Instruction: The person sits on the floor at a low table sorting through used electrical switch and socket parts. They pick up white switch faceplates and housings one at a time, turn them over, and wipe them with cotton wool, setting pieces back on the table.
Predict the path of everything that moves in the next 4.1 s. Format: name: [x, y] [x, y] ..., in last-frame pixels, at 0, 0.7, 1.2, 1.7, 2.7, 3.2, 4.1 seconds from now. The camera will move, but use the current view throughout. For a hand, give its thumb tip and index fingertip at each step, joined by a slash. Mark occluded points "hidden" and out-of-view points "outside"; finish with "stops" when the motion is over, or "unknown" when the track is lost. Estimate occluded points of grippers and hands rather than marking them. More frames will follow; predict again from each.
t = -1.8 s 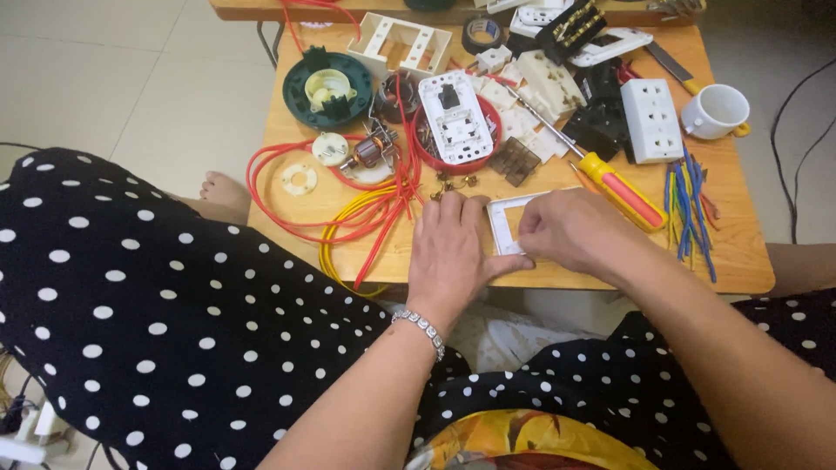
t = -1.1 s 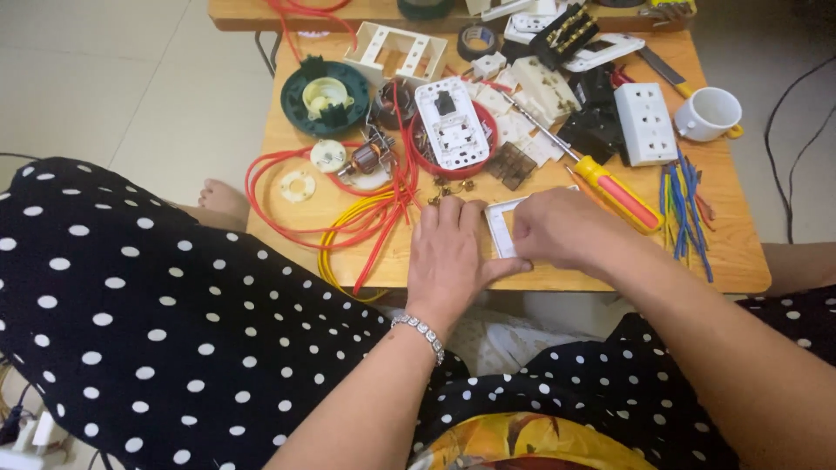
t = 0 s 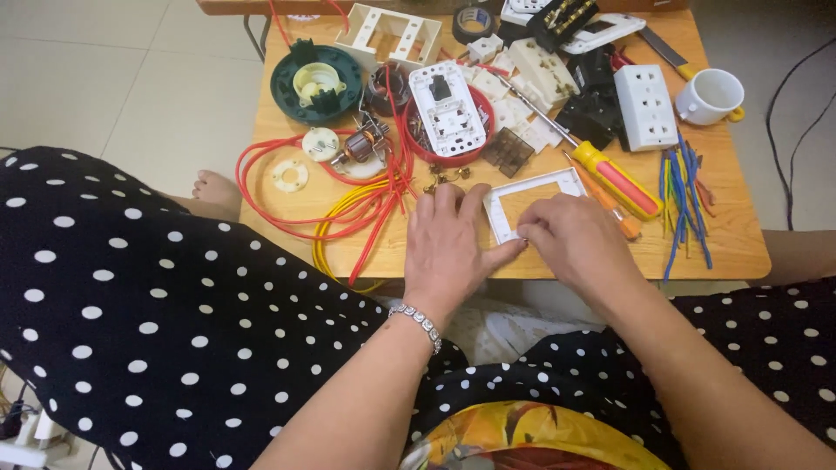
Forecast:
small white cotton wool wad: [521, 236] [541, 228] [556, 222] [523, 234] hidden hidden hidden
left hand: [524, 246]/[484, 189] [527, 248]/[486, 192] [520, 246]/[482, 190] [524, 245]/[483, 189] [516, 246]/[484, 189] [509, 250]/[486, 193] [507, 250]/[482, 194]
right hand: [529, 230]/[525, 232] [525, 232]/[526, 238] [571, 222]/[571, 222] [537, 227]/[535, 229] [509, 227]/[513, 227] [504, 214]/[509, 220] [505, 219]/[509, 229]

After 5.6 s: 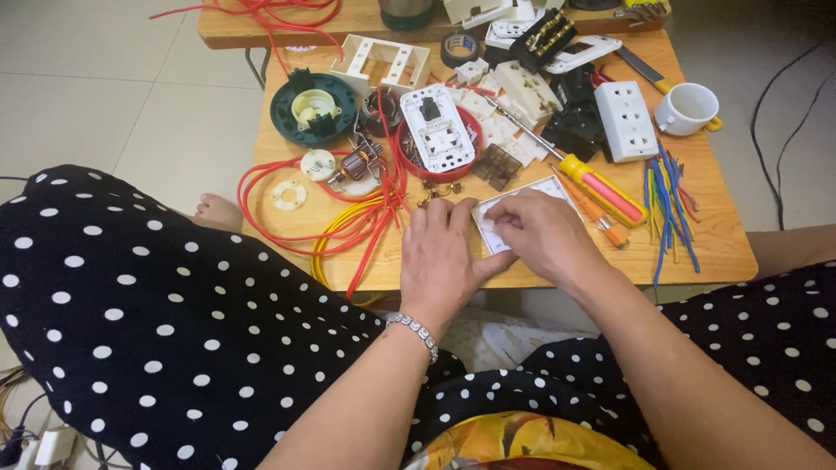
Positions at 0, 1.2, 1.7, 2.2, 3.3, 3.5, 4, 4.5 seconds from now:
small white cotton wool wad: [489, 221] hidden hidden hidden hidden hidden hidden [492, 186]
right hand: [503, 233]/[493, 224] [494, 216]/[502, 212] [522, 197]/[528, 197] [537, 191]/[549, 189] [539, 189]/[546, 191] [498, 203]/[501, 204] [508, 202]/[509, 202] [499, 192]/[499, 186]

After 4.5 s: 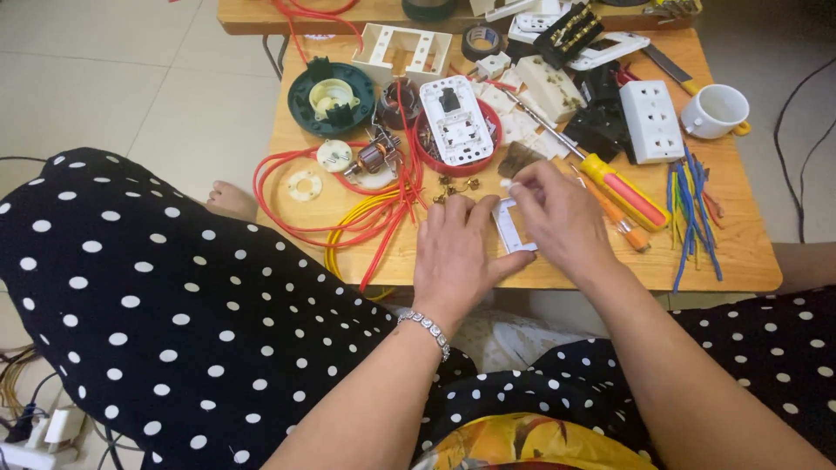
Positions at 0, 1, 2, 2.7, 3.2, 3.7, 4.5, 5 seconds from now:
small white cotton wool wad: [508, 187] [552, 198] [503, 199] [501, 207] [500, 212] [500, 209] [503, 207] hidden
right hand: [516, 193]/[516, 187] [558, 204]/[559, 200] [511, 205]/[512, 203] [512, 237]/[511, 234] [507, 220]/[512, 218] [510, 223]/[510, 222] [511, 212]/[513, 212] [509, 227]/[509, 225]

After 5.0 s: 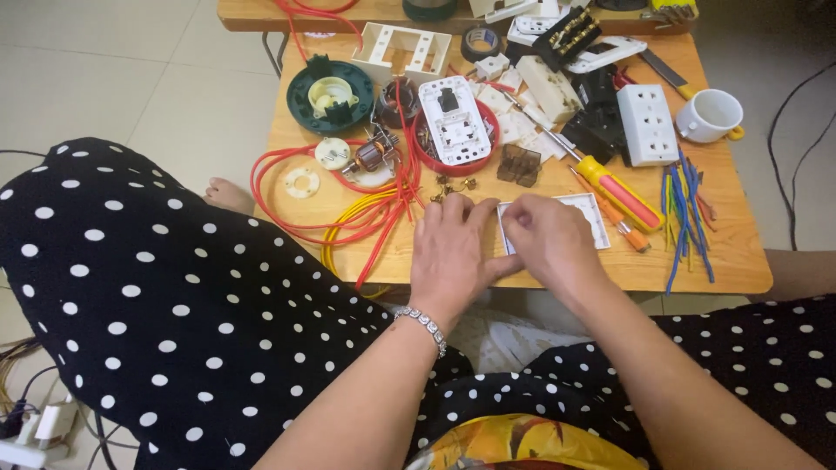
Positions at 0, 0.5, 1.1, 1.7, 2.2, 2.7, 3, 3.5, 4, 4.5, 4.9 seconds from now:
right hand: [508, 227]/[508, 225] [514, 215]/[507, 215] [512, 224]/[505, 212] [512, 221]/[510, 218] [521, 208]/[513, 203] [510, 215]/[512, 211] [508, 215]/[516, 215] [514, 227]/[506, 222] [510, 225]/[510, 226] stops

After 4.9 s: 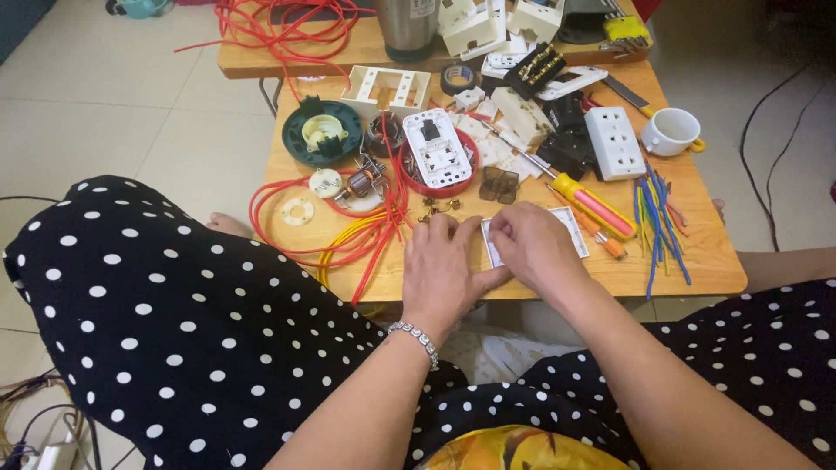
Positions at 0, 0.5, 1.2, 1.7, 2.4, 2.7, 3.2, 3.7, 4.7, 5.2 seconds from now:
left hand: [512, 269]/[479, 222] [510, 272]/[475, 221] [522, 284]/[484, 247] [523, 299]/[507, 238] [543, 276]/[497, 208] [507, 233]/[491, 201] [521, 260]/[499, 221] stops
right hand: [497, 239]/[496, 237] [506, 256]/[503, 263] [550, 219]/[553, 210] [523, 237]/[519, 231] [534, 213]/[534, 205] [534, 216]/[532, 208] [526, 219]/[529, 218] [508, 236]/[509, 237] [524, 227]/[518, 226] [510, 236]/[506, 235]

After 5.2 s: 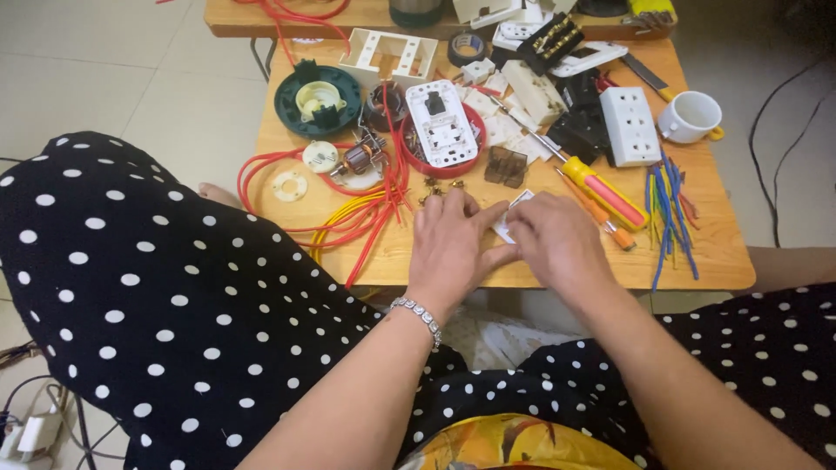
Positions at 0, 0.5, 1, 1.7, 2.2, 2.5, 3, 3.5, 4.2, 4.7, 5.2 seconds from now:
left hand: [525, 253]/[505, 208] [527, 253]/[506, 213] [527, 252]/[504, 212] [520, 255]/[503, 211] [522, 253]/[504, 211] [522, 254]/[504, 213] [519, 251]/[500, 201] [510, 235]/[504, 203] [514, 242]/[502, 199] [537, 267]/[506, 199] [543, 264]/[510, 199]
right hand: [516, 228]/[512, 226] [521, 215]/[523, 215] [525, 215]/[523, 216] [514, 231]/[509, 229] [519, 224]/[509, 221] [512, 229]/[508, 228] [514, 223]/[513, 218] [584, 213]/[585, 198] [521, 229]/[520, 219] [553, 222]/[551, 214] [538, 212]/[533, 206]

